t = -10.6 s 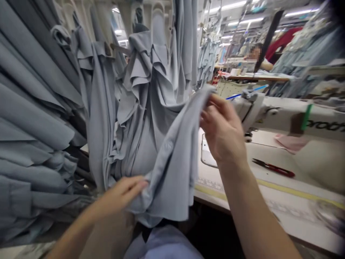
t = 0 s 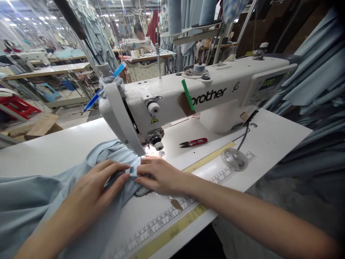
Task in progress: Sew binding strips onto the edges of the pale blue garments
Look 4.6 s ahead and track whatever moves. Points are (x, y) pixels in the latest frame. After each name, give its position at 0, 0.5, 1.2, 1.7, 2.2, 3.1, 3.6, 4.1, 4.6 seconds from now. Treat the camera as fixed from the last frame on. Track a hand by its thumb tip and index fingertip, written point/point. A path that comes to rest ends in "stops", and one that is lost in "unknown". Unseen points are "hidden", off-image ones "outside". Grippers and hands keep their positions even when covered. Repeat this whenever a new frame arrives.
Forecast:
pale blue garment: (65, 193) (70, 192) (73, 189) (73, 188) (65, 192) (65, 191) (66, 190) (68, 190) (63, 191)
red and black thread snips: (194, 142) (194, 142) (194, 142) (194, 142) (152, 176) hidden hidden hidden (141, 190)
left hand: (130, 176)/(129, 171) (136, 180)/(135, 184) (134, 183)/(135, 185) (134, 182)/(134, 188) (135, 182)/(135, 186) (135, 182)/(135, 184) (134, 183)/(134, 186) stops
right hand: (134, 181)/(142, 182) (140, 178)/(143, 183) (142, 178)/(145, 183) (173, 157)/(166, 158) (162, 175)/(156, 173) (156, 174)/(147, 174) (155, 174)/(147, 175) (151, 178)/(150, 179) (149, 187)/(137, 180)

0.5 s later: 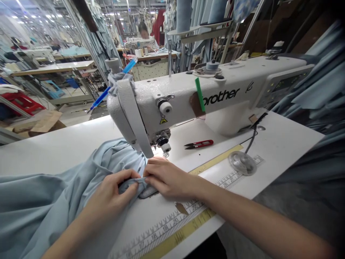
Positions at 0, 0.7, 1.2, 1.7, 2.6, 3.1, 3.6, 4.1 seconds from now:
red and black thread snips: (199, 145) (199, 145) (199, 145) (157, 178) hidden hidden hidden (147, 193)
right hand: (145, 180)/(148, 185) (146, 180)/(149, 185) (178, 158)/(170, 159) (167, 177)/(160, 175) (161, 176)/(151, 175) (159, 176)/(151, 177) (155, 180)/(153, 181) (154, 190)/(141, 181)

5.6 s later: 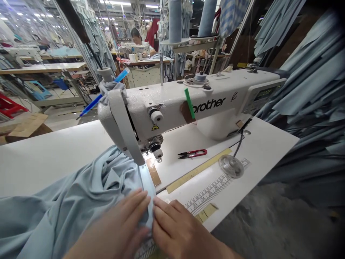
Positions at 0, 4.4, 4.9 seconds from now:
pale blue garment: (81, 198) (84, 179) (84, 183)
right hand: (155, 228)/(151, 223) (152, 199)/(149, 203) (147, 197)/(149, 200)

